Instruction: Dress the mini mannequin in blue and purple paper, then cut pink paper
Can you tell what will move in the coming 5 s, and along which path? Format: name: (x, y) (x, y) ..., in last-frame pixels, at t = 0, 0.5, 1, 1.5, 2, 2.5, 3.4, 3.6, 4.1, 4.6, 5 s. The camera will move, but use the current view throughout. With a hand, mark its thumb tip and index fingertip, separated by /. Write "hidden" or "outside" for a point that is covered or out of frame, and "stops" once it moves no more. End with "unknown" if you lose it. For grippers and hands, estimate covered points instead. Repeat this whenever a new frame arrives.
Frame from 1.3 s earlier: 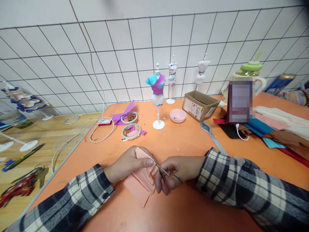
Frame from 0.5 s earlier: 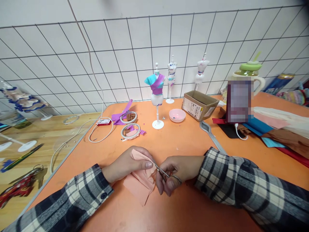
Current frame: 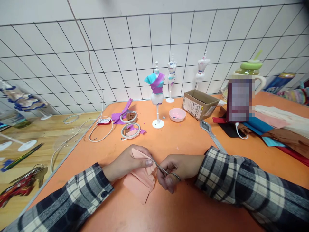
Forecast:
left hand: (154, 165)/(151, 167) (154, 165)/(152, 168) (153, 164)/(150, 166) (154, 163)/(150, 166) (152, 164)/(152, 164) (151, 157)/(152, 163) (152, 160)/(150, 161) (152, 162)/(151, 164) (152, 160)/(150, 161) (153, 163)/(151, 162) (154, 164)/(152, 164)
right hand: (166, 187)/(164, 189) (167, 190)/(162, 192) (164, 190)/(166, 191) (166, 189)/(165, 190) (165, 184)/(158, 193) (165, 182)/(155, 190) (161, 185)/(168, 187) (163, 179)/(164, 188) (165, 180)/(161, 190) (165, 184)/(158, 191) (164, 185)/(156, 192)

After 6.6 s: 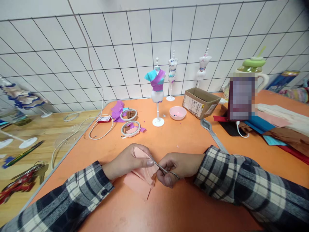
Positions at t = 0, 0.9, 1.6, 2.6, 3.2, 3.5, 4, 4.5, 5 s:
right hand: (164, 186)/(164, 185) (163, 185)/(160, 188) (166, 187)/(164, 186) (167, 188)/(160, 188) (166, 190)/(159, 186) (165, 191)/(159, 186) (164, 191)/(160, 188) (164, 188)/(157, 184) (165, 189)/(158, 188)

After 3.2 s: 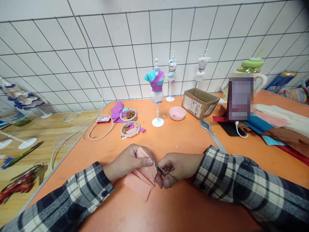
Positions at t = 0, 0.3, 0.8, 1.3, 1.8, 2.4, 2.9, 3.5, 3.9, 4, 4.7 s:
left hand: (155, 164)/(152, 169) (155, 165)/(153, 169) (156, 168)/(154, 169) (153, 159)/(152, 162) (154, 163)/(153, 166) (153, 160)/(151, 161) (155, 163)/(151, 167) (150, 159)/(155, 153) (154, 162)/(152, 165) (154, 162)/(152, 165) (155, 168)/(155, 167)

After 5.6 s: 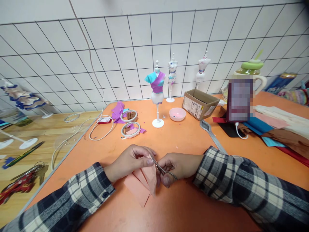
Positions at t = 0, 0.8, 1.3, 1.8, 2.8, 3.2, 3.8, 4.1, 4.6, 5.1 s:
small metal scissors: (160, 168) (161, 170) (160, 171) (160, 170) (161, 159) (166, 140) (175, 129) (173, 133) (159, 150) (169, 136)
large pink paper sheet: (142, 179) (143, 183) (143, 185) (142, 186) (142, 179) (147, 172) (145, 166) (144, 166) (140, 161) (150, 151)
left hand: (155, 163)/(152, 165) (156, 167)/(152, 169) (156, 171)/(153, 172) (157, 172)/(154, 172) (155, 156)/(155, 160) (151, 146)/(155, 148) (145, 139)/(150, 141) (145, 139)/(149, 140) (141, 135)/(145, 136) (150, 148)/(142, 128)
right hand: (164, 187)/(157, 188) (162, 187)/(156, 189) (161, 186)/(158, 192) (160, 182)/(159, 192) (157, 170)/(162, 171) (157, 150)/(161, 151) (173, 130)/(171, 125) (165, 137)/(164, 130) (150, 161)/(159, 156) (161, 141)/(160, 137)

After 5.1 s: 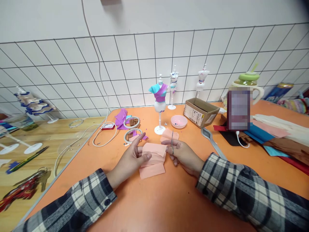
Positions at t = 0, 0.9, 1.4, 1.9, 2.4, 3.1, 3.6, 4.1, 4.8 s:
small metal scissors: (172, 144) (173, 144) (172, 146) (217, 162) (157, 146) (161, 147) (167, 141) (167, 156) (169, 149)
large pink paper sheet: (153, 159) (151, 156) (153, 156) (141, 162) (135, 150) (139, 155) (140, 152) (153, 173) (152, 170)
small pink paper piece: (169, 137) (169, 137) (169, 137) (207, 153) (153, 144) (156, 144) (156, 141) stops
white tape roll: (133, 136) (133, 136) (133, 136) (133, 136) (135, 137) (146, 140) (144, 139) stops
left hand: (153, 155)/(145, 136) (147, 150)/(147, 146) (152, 151)/(158, 150) (143, 160)/(142, 158) (134, 145)/(135, 148) (142, 149)/(144, 149) (138, 145)/(143, 146) (158, 162)/(157, 168) (155, 157)/(157, 158)
right hand: (164, 149)/(162, 145) (161, 150)/(169, 149) (161, 148)/(170, 147) (215, 167)/(214, 159) (154, 153)/(158, 148) (157, 157)/(160, 149) (163, 145)/(164, 138) (155, 165)/(161, 163) (158, 155)/(163, 155)

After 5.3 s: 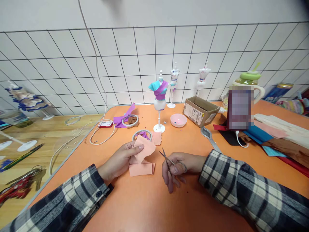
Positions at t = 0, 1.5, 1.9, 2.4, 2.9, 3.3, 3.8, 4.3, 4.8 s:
small metal scissors: (169, 160) (169, 164) (167, 170) (166, 175) (167, 177) (166, 176) (166, 182) (164, 188) (163, 186)
large pink paper sheet: (142, 157) (149, 164) (148, 167) (146, 174) (148, 176) (145, 175) (145, 175) (144, 183) (145, 181)
left hand: (146, 148)/(148, 149) (149, 162)/(154, 156) (153, 160)/(150, 158) (156, 168)/(153, 160) (151, 170)/(148, 166) (148, 168)/(148, 165) (148, 172)/(155, 162) (151, 182)/(152, 181) (154, 178)/(153, 178)
right hand: (170, 173)/(167, 183) (173, 178)/(168, 189) (169, 190)/(163, 192) (170, 200)/(162, 200) (171, 204)/(162, 202) (172, 202)/(160, 204) (173, 212)/(159, 211) (174, 219)/(160, 222) (172, 216)/(157, 216)

